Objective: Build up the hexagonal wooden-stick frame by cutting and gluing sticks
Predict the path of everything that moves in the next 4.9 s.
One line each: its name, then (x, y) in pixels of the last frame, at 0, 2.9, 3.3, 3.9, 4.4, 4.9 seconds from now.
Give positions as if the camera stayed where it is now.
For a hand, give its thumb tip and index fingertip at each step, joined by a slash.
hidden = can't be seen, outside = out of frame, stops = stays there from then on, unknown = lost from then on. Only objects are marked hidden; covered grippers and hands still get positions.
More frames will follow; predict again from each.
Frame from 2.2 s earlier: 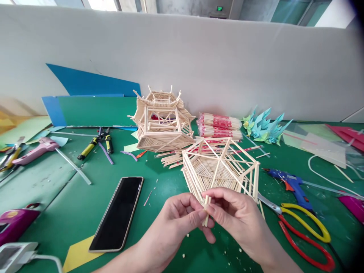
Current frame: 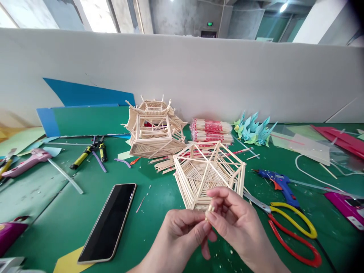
scissors with red and yellow handles: (274, 214) (272, 213) (274, 216) (261, 225) (244, 237) (237, 238)
short wooden stick piece: (208, 212) hidden hidden (199, 220) (199, 215) (204, 221)
short wooden stick piece: (211, 209) hidden hidden (202, 221) (201, 216) (207, 221)
right hand: (209, 212)/(207, 198) (280, 227)/(275, 214) (282, 229)/(280, 215) unknown

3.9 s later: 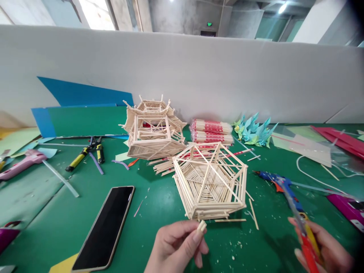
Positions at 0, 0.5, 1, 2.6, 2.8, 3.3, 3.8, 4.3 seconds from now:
scissors with red and yellow handles: (263, 228) (246, 243) (239, 243) hidden hidden hidden (235, 266) (237, 268)
short wooden stick piece: (200, 227) (199, 222) (205, 228) (211, 245) (211, 248) (213, 255) (213, 254) (214, 260)
short wooden stick piece: (203, 228) (201, 223) (207, 226) (213, 245) (213, 248) (214, 255) (215, 253) (216, 260)
left hand: (203, 230)/(208, 236) (204, 227)/(207, 233) (209, 233)/(214, 240) (210, 255)/(221, 265) (211, 253)/(220, 270) (214, 264)/outside (217, 261)/outside (219, 263)/outside

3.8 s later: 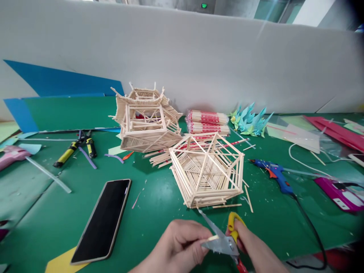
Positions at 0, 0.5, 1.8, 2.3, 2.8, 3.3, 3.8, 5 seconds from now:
scissors with red and yellow handles: (231, 246) (234, 248) (276, 209) (265, 190) stops
short wooden stick piece: (212, 238) (213, 244) (202, 222) (201, 219) (195, 221) (190, 223) (192, 218) (198, 224)
short wooden stick piece: (215, 238) (216, 244) (205, 225) (204, 220) (210, 230) (210, 233) (206, 226) (206, 226)
longer wooden stick: (227, 206) (227, 206) (227, 206) (227, 206) (227, 206) (227, 206) (225, 204) (203, 234)
left hand: (216, 245)/(220, 264) (218, 247)/(219, 271) (205, 224)/(209, 235) (205, 224)/(210, 233) unknown
right hand: (229, 272)/(222, 232) outside/(227, 238) (256, 211)/(260, 208) (272, 197)/(275, 188) (210, 230)/(207, 234) (214, 223)/(215, 234) (233, 208)/(230, 202) (211, 244)/(210, 251)

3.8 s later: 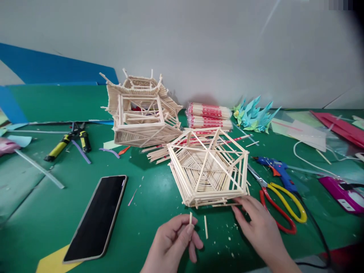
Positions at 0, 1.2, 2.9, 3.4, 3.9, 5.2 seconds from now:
scissors with red and yellow handles: (269, 190) (269, 190) (268, 190) (261, 212) (250, 244) hidden
short wooden stick piece: (191, 221) (197, 229) (186, 227) (193, 228) (200, 243) (178, 210)
longer wooden stick: (226, 205) (204, 243) (195, 254) (197, 254) (203, 250) (193, 250)
left hand: (195, 222)/(199, 226) (204, 232)/(209, 237) (195, 229)/(194, 251) (202, 230)/(207, 237) (197, 246)/(212, 249) (189, 216)/(191, 220)
right hand: (234, 208)/(230, 202) (211, 250)/(210, 257) (280, 204)/(281, 195) unknown

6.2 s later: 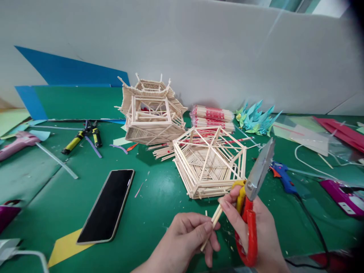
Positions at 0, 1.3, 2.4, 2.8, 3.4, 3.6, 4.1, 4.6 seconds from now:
scissors with red and yellow handles: (250, 199) (277, 197) (243, 200) (246, 199) (246, 200) (242, 205) (254, 210) (251, 232)
short wooden stick piece: (216, 213) (227, 196) (221, 244) (222, 242) (220, 235) (218, 232) (216, 220) (210, 220)
longer wooden stick: (212, 228) (212, 198) (224, 224) (225, 223) (223, 218) (223, 216) (216, 212) (210, 213)
right hand: (221, 199)/(230, 198) (238, 194)/(246, 196) (216, 210)/(225, 207) (219, 204)/(230, 204) (222, 206)/(226, 207) (218, 208)/(225, 207) (233, 214)/(237, 208) (249, 252)/(249, 223)

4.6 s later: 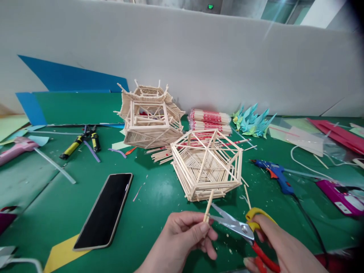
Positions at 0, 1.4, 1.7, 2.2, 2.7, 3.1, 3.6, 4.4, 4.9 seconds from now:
scissors with red and yellow handles: (249, 234) (239, 242) (229, 250) (231, 246) (231, 245) (232, 245) (230, 241) (229, 243) (228, 237)
short wooden stick piece: (207, 221) hidden hidden hidden hidden hidden hidden (209, 236) (210, 232)
longer wooden stick: (207, 215) (216, 226) (210, 232) (212, 229) (212, 222) (214, 227) (214, 224) (215, 222) (214, 216)
left hand: (213, 224)/(216, 230) (209, 234)/(216, 253) (206, 241)/(210, 261) (207, 238)/(212, 260) (208, 231)/(214, 243) (212, 236)/(215, 253) (213, 232)/(214, 252) (211, 229)/(209, 249) (211, 220)/(213, 236)
right hand: (247, 255)/(247, 225) (243, 261)/(236, 239) (231, 271)/(228, 243) (234, 265)/(226, 234) unknown

